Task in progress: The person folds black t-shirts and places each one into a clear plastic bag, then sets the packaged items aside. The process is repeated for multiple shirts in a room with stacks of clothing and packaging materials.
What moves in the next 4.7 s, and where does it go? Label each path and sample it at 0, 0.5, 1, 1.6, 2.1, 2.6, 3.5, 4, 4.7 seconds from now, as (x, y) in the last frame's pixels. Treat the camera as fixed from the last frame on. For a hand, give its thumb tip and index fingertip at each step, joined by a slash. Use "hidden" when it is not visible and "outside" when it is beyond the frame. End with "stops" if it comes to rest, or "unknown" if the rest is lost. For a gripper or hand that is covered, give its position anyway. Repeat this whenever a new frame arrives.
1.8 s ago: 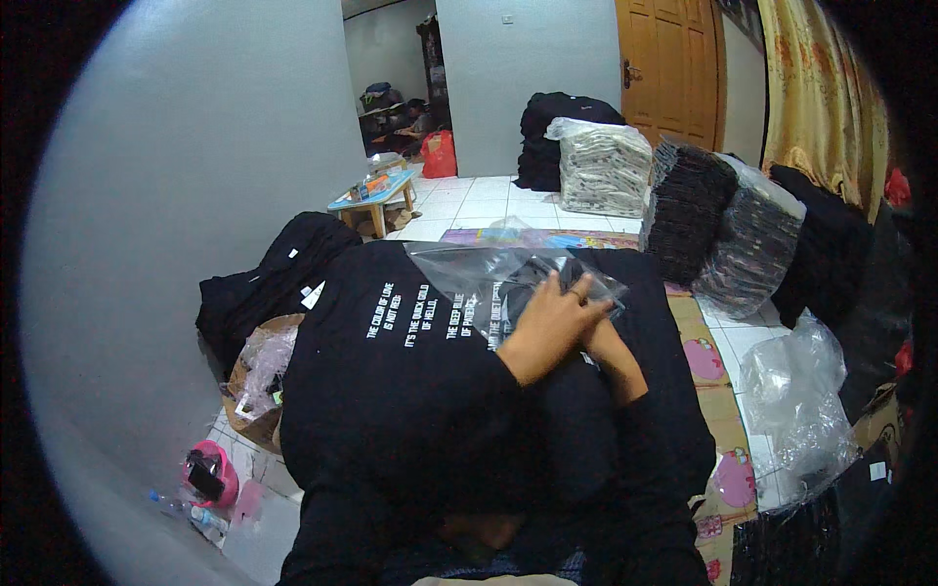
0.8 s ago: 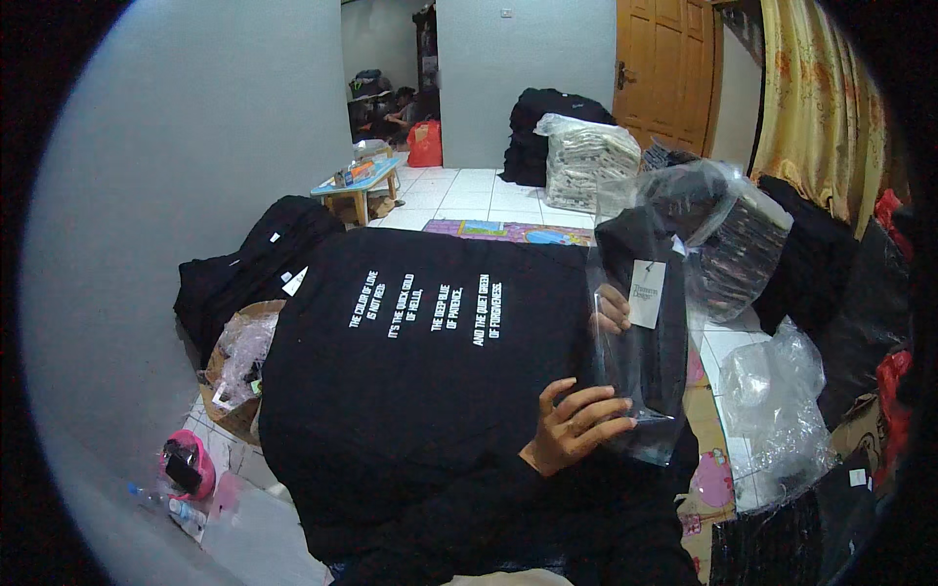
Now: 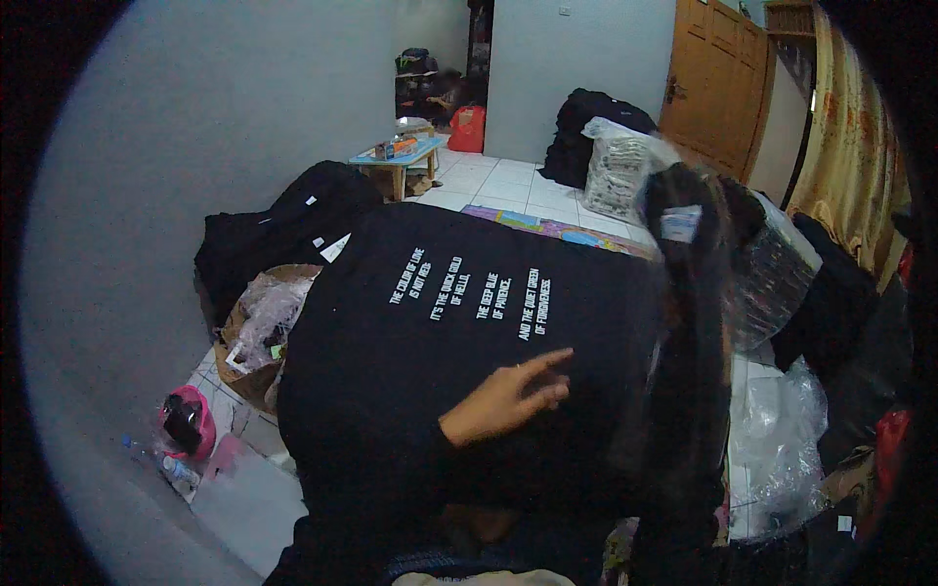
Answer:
folded black t-shirt: (689, 337) (606, 384) (612, 383) (607, 377) (571, 374) (573, 370) (580, 377) (576, 380) (556, 372)
clear plastic bag: (686, 315) (597, 345) (602, 344) (596, 325) (565, 336) (565, 338) (570, 345) (565, 347) (548, 341)
left hand: (561, 394)/(565, 357) (545, 326)/(522, 280) (552, 328)/(521, 278) (550, 311)/(507, 256) (499, 283)/(460, 264) (485, 278)/(459, 270) (482, 286)/(473, 269) (474, 286)/(468, 269) (463, 273)/(465, 254)
right hand: (657, 259)/(655, 259) (600, 325)/(609, 311) (606, 340)/(612, 320) (632, 299)/(620, 275) (545, 355)/(529, 341) (508, 324)/(497, 294) (570, 299)/(566, 275) (649, 426)/(653, 384) (604, 464)/(589, 411)

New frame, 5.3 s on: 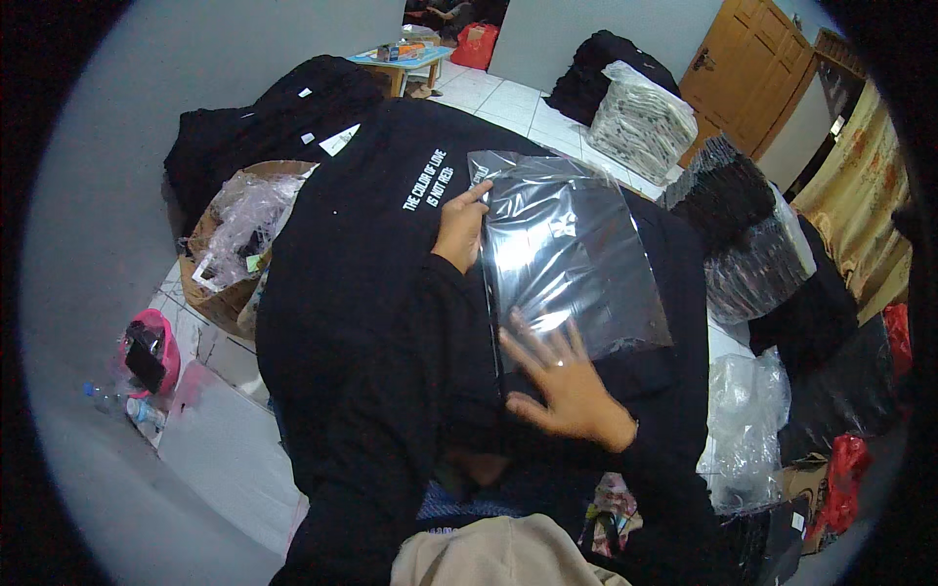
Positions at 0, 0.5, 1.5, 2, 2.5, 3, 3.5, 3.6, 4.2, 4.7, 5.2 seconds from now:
folded black t-shirt: (572, 293) (571, 298) (580, 291) (629, 349) (621, 245) (580, 277) (579, 276) (578, 277) (582, 284) (581, 283) (569, 293)
clear plastic bag: (569, 256) (569, 266) (572, 252) (631, 332) (620, 254) (579, 282) (578, 283) (577, 284) (580, 290) (580, 289) (569, 293)
left hand: (487, 206)/(493, 180) (501, 357)/(469, 308) (499, 353)/(490, 348) (556, 47)/(559, 67) (487, 283)/(489, 274) (486, 367)/(463, 357) (462, 364)/(459, 369) (467, 351)/(457, 360) (460, 364)/(472, 342) (474, 375)/(459, 370) (448, 349)/(440, 336)
right hand: (509, 404)/(505, 337) (663, 358)/(673, 332) (689, 337)/(678, 339) (796, 279)/(795, 240) (739, 354)/(730, 364) (532, 374)/(534, 363) (473, 380)/(483, 367) (471, 382)/(477, 369) (757, 450)/(774, 444) (656, 394)/(659, 394) (655, 382)/(666, 383)

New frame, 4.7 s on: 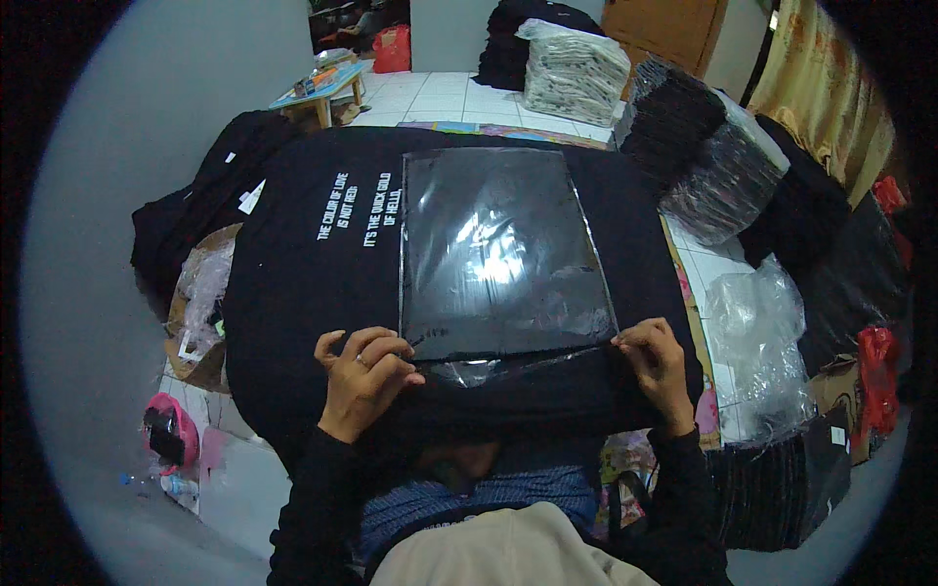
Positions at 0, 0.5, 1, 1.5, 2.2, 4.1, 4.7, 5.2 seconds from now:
folded black t-shirt: (501, 255) (494, 268) (490, 261) (490, 257) (490, 260) (589, 328) (859, 413) (824, 463)
clear plastic bag: (501, 261) (494, 268) (490, 261) (490, 257) (490, 260) (589, 328) (859, 413) (824, 463)
left hand: (420, 375)/(402, 373) (388, 357)/(379, 346) (487, 204)/(477, 169) (486, 216)/(476, 183) (485, 224)/(453, 184) (512, 438)/(507, 393) (268, 344)/(231, 325) (238, 333)/(221, 337)
right hand: (625, 346)/(628, 345) (624, 332)/(638, 330) (496, 205)/(517, 173) (497, 214)/(517, 182) (513, 214)/(535, 189) (641, 383)/(627, 369) (862, 427)/(859, 426) (815, 468)/(802, 477)

